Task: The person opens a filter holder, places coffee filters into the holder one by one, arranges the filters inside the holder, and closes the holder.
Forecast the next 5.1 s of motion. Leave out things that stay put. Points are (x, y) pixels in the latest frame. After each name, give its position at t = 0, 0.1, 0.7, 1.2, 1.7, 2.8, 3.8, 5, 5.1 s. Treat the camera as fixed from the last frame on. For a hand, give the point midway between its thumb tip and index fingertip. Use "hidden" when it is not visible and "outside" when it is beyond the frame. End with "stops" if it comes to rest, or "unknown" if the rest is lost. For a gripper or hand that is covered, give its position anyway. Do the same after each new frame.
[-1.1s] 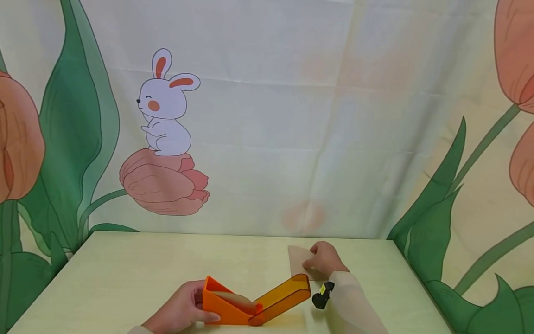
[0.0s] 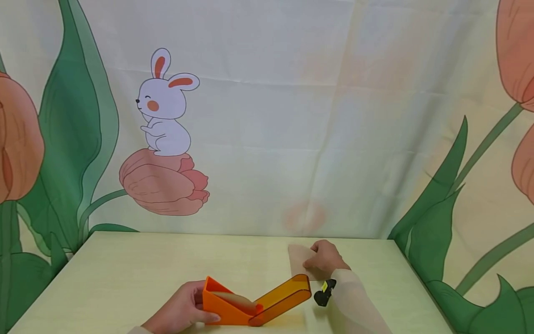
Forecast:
brown paper coffee filter: (303, 261) (303, 261) (303, 261) (302, 260) (302, 260) (307, 258) (288, 247) (254, 272) (252, 272)
right hand: (297, 250) (297, 250) (295, 247) (295, 247) (295, 249) (298, 240) (284, 236) (252, 256) (250, 258)

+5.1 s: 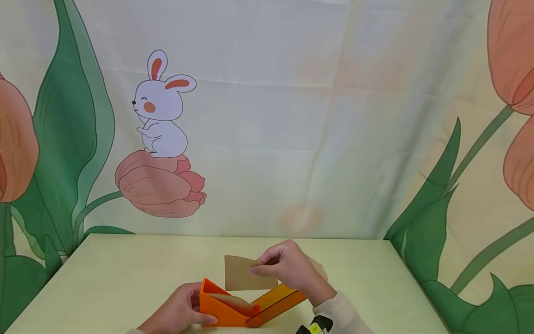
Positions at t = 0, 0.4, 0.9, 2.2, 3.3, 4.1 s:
brown paper coffee filter: (249, 274) (244, 278) (238, 283) (229, 294) stops
right hand: (247, 259) (243, 262) (238, 267) (230, 279) stops

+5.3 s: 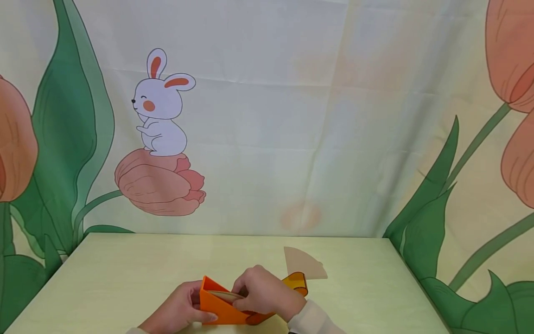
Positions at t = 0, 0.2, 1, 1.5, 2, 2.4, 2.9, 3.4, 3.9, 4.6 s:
right hand: (231, 289) (230, 287) (247, 261) (282, 233) (289, 244) (294, 250) stops

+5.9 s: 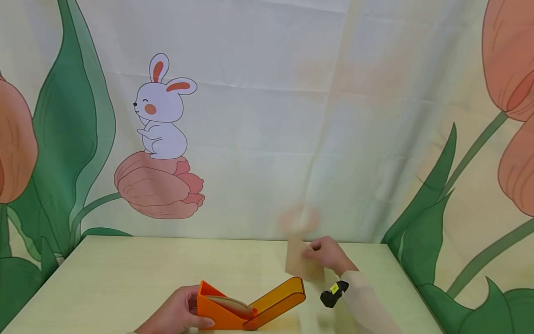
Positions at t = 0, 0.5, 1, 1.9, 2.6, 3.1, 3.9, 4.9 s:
brown paper coffee filter: (304, 261) (298, 256) (292, 255) (266, 262) (248, 275) (241, 281) (232, 291) (227, 297)
right hand: (294, 245) (290, 244) (284, 242) (262, 250) (243, 260) (237, 266) (230, 277) (225, 288)

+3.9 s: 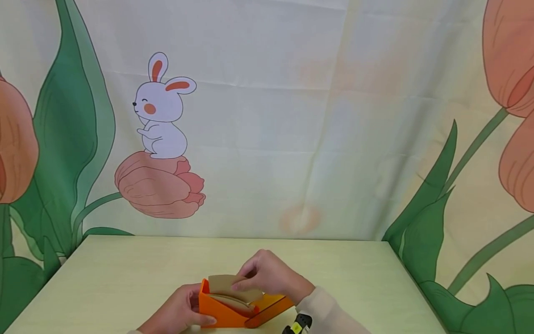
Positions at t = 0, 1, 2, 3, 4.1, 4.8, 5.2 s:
brown paper coffee filter: (233, 289) (228, 296) (226, 300) (225, 298) (230, 296) stops
right hand: (231, 276) (226, 286) (225, 293) (224, 289) (259, 267) (282, 271) (281, 273)

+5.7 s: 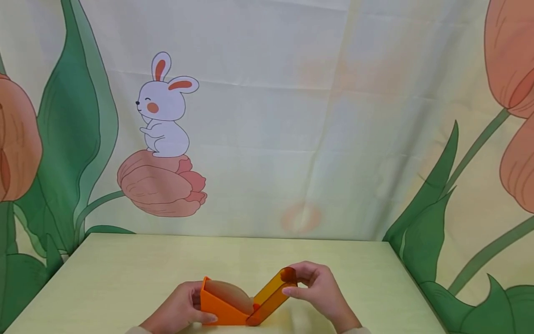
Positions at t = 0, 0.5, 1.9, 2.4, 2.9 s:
right hand: (276, 267) (266, 262) (212, 270) (210, 272) unknown

